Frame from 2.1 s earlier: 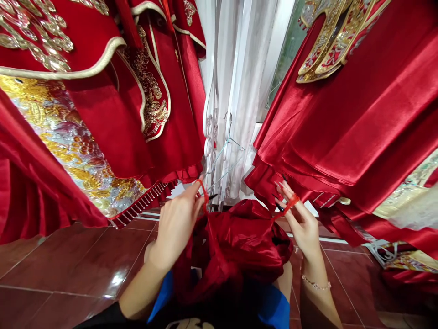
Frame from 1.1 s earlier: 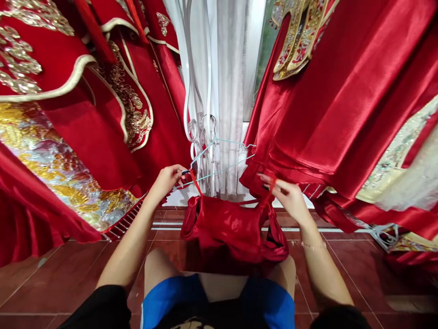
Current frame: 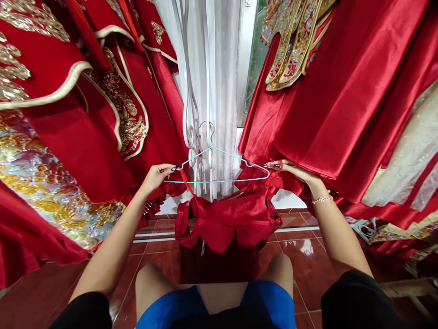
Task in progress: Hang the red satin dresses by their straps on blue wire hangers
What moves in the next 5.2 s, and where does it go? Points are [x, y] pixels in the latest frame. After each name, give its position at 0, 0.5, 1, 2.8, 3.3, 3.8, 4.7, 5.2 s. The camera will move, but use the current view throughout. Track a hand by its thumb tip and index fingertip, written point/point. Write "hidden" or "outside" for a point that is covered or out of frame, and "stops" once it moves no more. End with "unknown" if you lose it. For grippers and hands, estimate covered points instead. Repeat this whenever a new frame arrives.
red satin dress: [227, 224] [219, 225] [219, 222] [217, 213] [217, 216] [215, 215] [211, 215] [214, 211]

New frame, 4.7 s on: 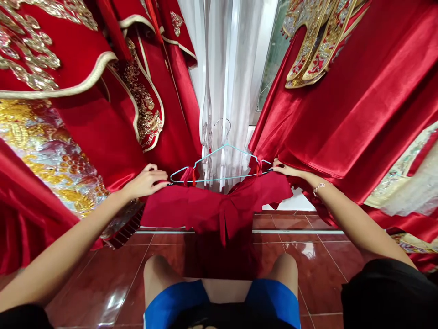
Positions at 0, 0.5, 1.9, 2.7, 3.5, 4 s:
red satin dress: [222, 215] [227, 211] [227, 217] [235, 221] [233, 218] [228, 216]
left hand: [171, 183]/[163, 188] [208, 152]/[201, 159] [247, 160]/[248, 160] [261, 161]/[272, 163] [253, 190]/[257, 177] [238, 206]/[248, 199]
right hand: [266, 167]/[276, 171] [253, 143]/[257, 149] [261, 167]/[265, 171] [281, 159]/[287, 165] [260, 160]/[261, 165] [252, 157]/[255, 161]

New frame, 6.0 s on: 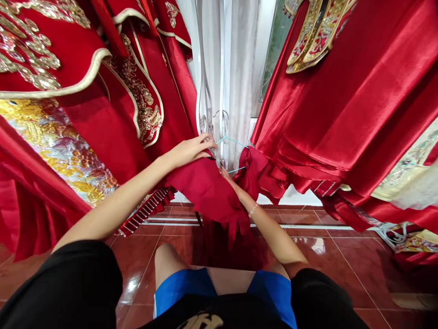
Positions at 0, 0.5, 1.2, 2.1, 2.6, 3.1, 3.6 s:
red satin dress: [222, 203] [226, 205] [225, 211] [228, 218] [225, 217] [214, 212] [214, 214]
light blue wire hanger: [226, 154] [226, 154] [226, 154] [229, 158] [234, 159] [209, 160] [208, 162]
left hand: [211, 156]/[216, 153] [187, 164]/[184, 164] [198, 162]/[196, 146] [197, 152]/[197, 158] [197, 151]/[194, 155] [178, 158]/[180, 164] [187, 167]/[185, 154]
right hand: [219, 180]/[211, 179] [256, 155]/[258, 157] [252, 156]/[252, 149] [261, 158]/[265, 165] [265, 159]/[270, 169] [239, 157]/[245, 163] [241, 170]/[241, 156]

